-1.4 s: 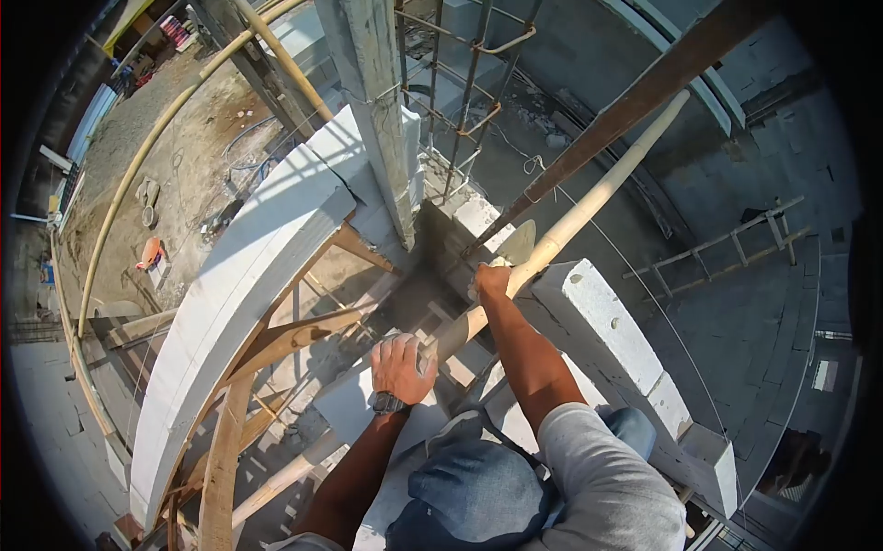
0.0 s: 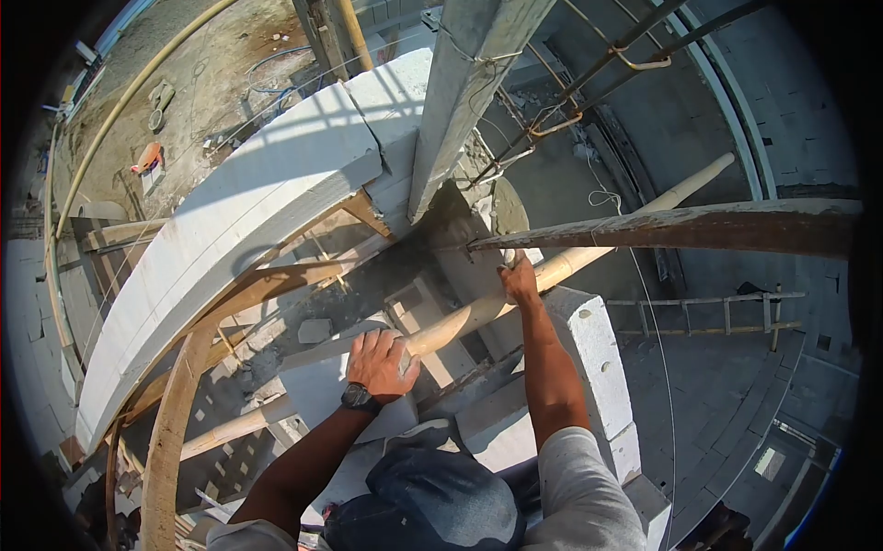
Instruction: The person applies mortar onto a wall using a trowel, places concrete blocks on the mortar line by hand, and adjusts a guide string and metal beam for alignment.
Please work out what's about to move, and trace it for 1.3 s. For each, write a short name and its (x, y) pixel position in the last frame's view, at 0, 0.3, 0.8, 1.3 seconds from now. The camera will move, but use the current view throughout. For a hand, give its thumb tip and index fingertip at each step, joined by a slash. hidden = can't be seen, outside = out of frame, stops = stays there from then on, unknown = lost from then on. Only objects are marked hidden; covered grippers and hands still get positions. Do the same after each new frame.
metal trowel with mortar: (510, 218) (513, 218) (523, 260) (512, 217)
right hand: (499, 268)/(507, 253) (500, 270)/(512, 265) (485, 274)/(502, 276) (498, 270)/(512, 258)

